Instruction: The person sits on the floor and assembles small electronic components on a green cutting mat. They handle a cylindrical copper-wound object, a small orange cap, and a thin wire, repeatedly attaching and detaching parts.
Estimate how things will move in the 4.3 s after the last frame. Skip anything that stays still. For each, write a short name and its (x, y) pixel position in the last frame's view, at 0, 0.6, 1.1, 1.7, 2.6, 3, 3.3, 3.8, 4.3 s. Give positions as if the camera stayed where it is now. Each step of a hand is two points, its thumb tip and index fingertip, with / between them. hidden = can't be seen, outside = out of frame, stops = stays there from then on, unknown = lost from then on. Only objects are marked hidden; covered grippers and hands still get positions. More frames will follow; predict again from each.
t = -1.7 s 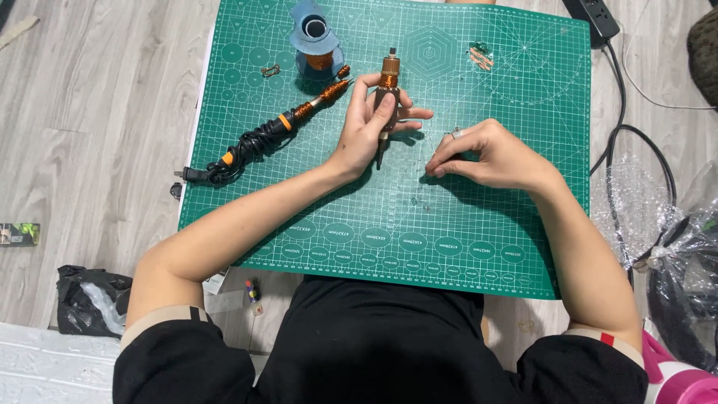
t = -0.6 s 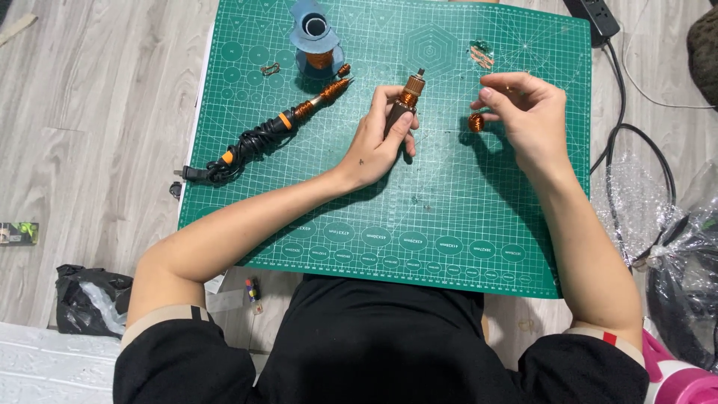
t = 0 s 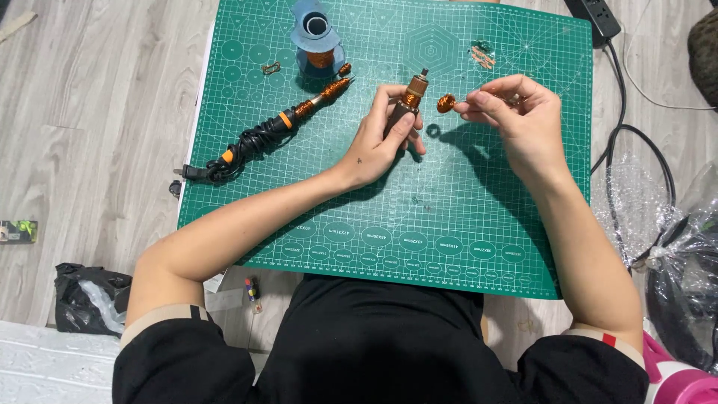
dark cylindrical motor rotor with copper windings: (404, 112) (395, 99) (386, 100) (345, 88) (372, 99) (369, 99) (390, 111) (408, 123) (404, 124)
small copper wire coil: (445, 103) (458, 153) (485, 103) (493, 111) (473, 128) (471, 121) (469, 104) (464, 107) (431, 163)
left hand: (411, 117)/(414, 93) (398, 96)/(403, 82) (389, 97)/(393, 79) (352, 86)/(349, 70) (367, 83)/(375, 82) (358, 80)/(379, 71) (383, 92)/(407, 88) (406, 112)/(420, 107) (402, 105)/(414, 104)
right hand: (477, 97)/(484, 93) (472, 118)/(477, 111) (511, 79)/(509, 75) (518, 95)/(516, 82) (514, 110)/(513, 92) (497, 92)/(490, 78) (502, 86)/(503, 61) (502, 96)/(502, 73) (456, 156)/(444, 151)

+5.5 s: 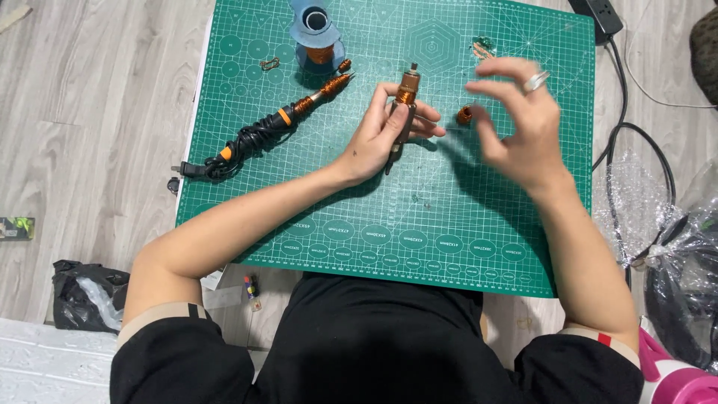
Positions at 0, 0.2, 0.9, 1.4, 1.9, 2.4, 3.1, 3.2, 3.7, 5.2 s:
dark cylindrical motor rotor with copper windings: (403, 114) (413, 132) (415, 134) (407, 143) (412, 161) (419, 153) (397, 125) (392, 121) (417, 144) (411, 130)
small copper wire coil: (464, 116) hidden hidden hidden hidden (477, 129) hidden hidden hidden hidden
left hand: (406, 108)/(416, 96) (423, 140)/(432, 117) (422, 142)/(435, 113) (428, 149)/(440, 133) (437, 176)/(438, 136) (440, 161)/(442, 143) (417, 122)/(422, 102) (413, 116)/(416, 100) (442, 153)/(441, 127) (425, 140)/(428, 112)
right hand: (473, 107)/(468, 90) (421, 151)/(444, 77) (430, 150)/(427, 125) (438, 136)/(436, 129) (449, 130)/(443, 127) (481, 123)/(457, 143) (471, 129)/(453, 143) (477, 129)/(454, 142) (455, 149)/(436, 139) (451, 144)/(442, 144)

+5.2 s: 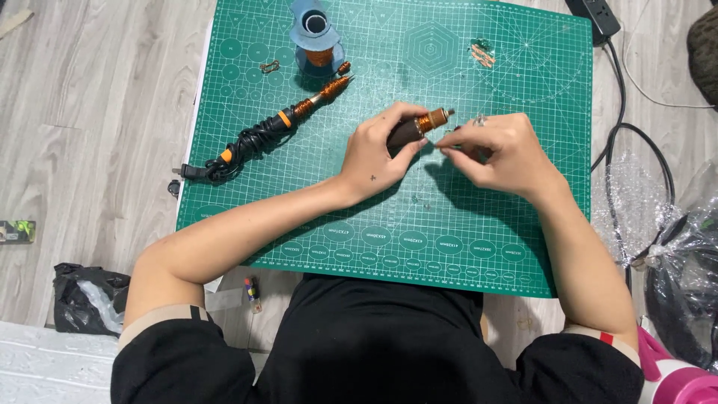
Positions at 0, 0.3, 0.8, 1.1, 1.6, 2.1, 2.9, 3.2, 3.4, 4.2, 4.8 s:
dark cylindrical motor rotor with copper windings: (409, 131) (417, 147) (430, 171) (410, 131) (416, 134) (441, 159) (425, 133) (434, 143) (433, 137) (424, 137) (432, 133)
small copper wire coil: hidden hidden (456, 147) (460, 144) (467, 144) (474, 143) hidden hidden hidden hidden hidden
left hand: (423, 141)/(427, 113) (422, 155)/(435, 132) (433, 173)/(445, 159) (424, 141)/(428, 111) (422, 146)/(433, 121) (441, 159)/(464, 144) (422, 143)/(439, 116) (417, 150)/(449, 117) (432, 144)/(450, 121) (432, 146)/(443, 118) (439, 144)/(454, 114)
right hand: (450, 145)/(441, 145) (453, 140)/(450, 141) (453, 130)/(454, 132) (457, 129)/(457, 132) (450, 149)/(444, 156) (469, 126)/(469, 125) (462, 113)/(464, 117) (462, 114)/(466, 111) (465, 113)/(462, 108) (458, 118)/(457, 124) (459, 118)/(458, 115)

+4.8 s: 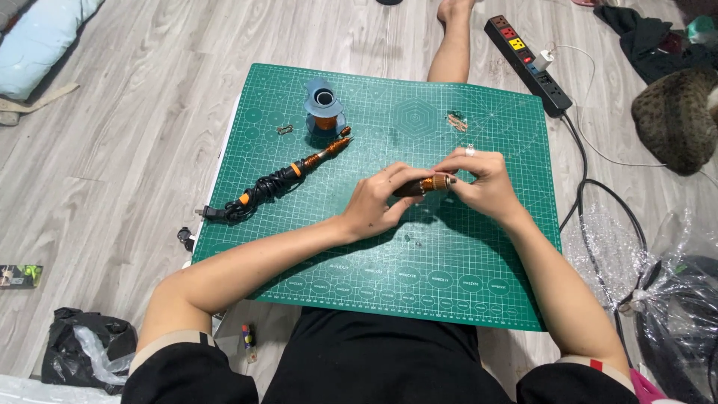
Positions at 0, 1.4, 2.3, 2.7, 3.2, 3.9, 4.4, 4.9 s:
dark cylindrical motor rotor with copper windings: (415, 187) (426, 201) (402, 174) (400, 169) (421, 197) (407, 178) (412, 176) (416, 183)
left hand: (421, 196)/(432, 172) (422, 203)/(439, 189) (407, 182)/(415, 158) (407, 176)/(412, 153) (422, 202)/(431, 180) (412, 189)/(418, 166) (415, 186)/(421, 167) (413, 191)/(424, 173)
right hand: (436, 176)/(435, 173) (443, 166)/(443, 168) (430, 191)/(429, 192) (434, 186)/(427, 194) (445, 166)/(443, 169) (475, 151)/(475, 141) (578, 205)/(579, 213) (554, 200)/(556, 197)

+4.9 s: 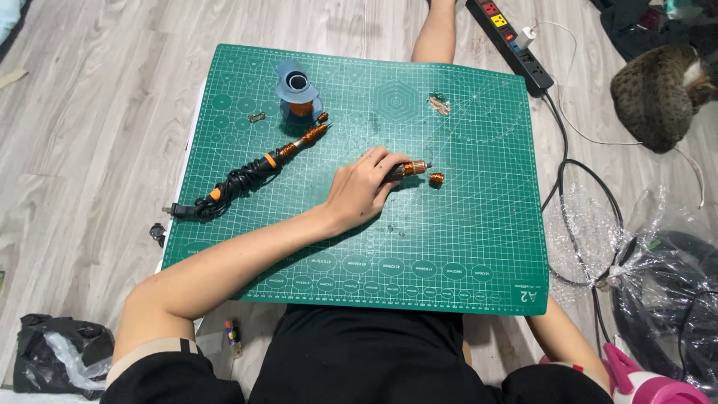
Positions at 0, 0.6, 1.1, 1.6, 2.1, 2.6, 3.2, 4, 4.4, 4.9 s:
dark cylindrical motor rotor with copper windings: (398, 172) (396, 169) (396, 164) (401, 167) (403, 170) (390, 165) (383, 171) (392, 187) (399, 192) (400, 193)
small copper wire coil: (436, 178) (436, 178) (436, 178) (436, 178) (436, 178) (436, 178) hidden hidden (422, 163) (425, 159)
smartphone: hidden hidden (533, 201) (534, 198) (547, 211) hidden hidden hidden hidden hidden
left hand: (396, 179)/(406, 160) (395, 178)/(405, 159) (398, 176)/(407, 156) (402, 177)/(413, 157) (405, 179)/(416, 160) (398, 177)/(402, 153) (393, 181)/(399, 158) (395, 192)/(405, 175) (397, 196)/(411, 179) (397, 198)/(409, 187)
right hand: (538, 184)/(539, 181) (518, 200)/(518, 185) (533, 227)/(542, 207) (533, 213)/(552, 197) (529, 221)/(580, 216) (538, 242)/(546, 238) (401, 186)/(409, 130) (409, 174)/(417, 182) (412, 169)/(409, 157) (416, 167)/(406, 154)

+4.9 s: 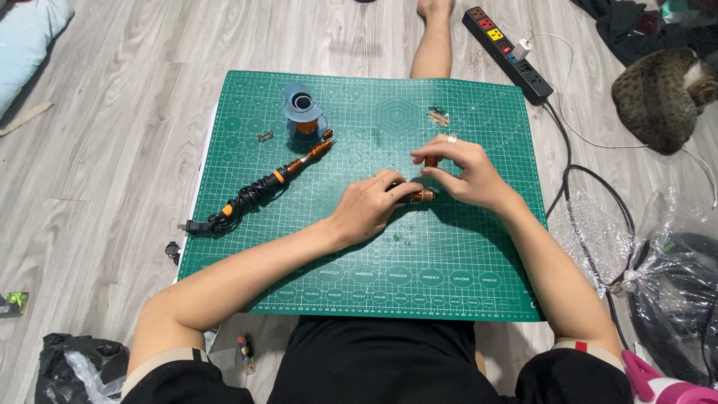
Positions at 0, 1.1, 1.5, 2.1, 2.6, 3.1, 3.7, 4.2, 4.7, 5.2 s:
dark cylindrical motor rotor with copper windings: (408, 195) (412, 199) (399, 192) (392, 168) (393, 170) (390, 167) (384, 170) (379, 165) (373, 153) (374, 156)
left hand: (406, 200)/(417, 189) (411, 201)/(421, 189) (409, 203)/(420, 181) (391, 168)/(404, 153) (392, 169)/(404, 157) (395, 172)/(401, 150) (397, 177)/(397, 152) (391, 167)/(390, 144) (382, 158)/(379, 137) (386, 162)/(383, 139)
right hand: (423, 169)/(413, 157) (423, 177)/(410, 151) (430, 185)/(416, 150) (420, 181)/(419, 166) (415, 173)/(417, 166) (419, 164)/(425, 152) (421, 170)/(417, 164) (430, 167)/(430, 140) (433, 167)/(432, 147) (434, 160)/(444, 150)

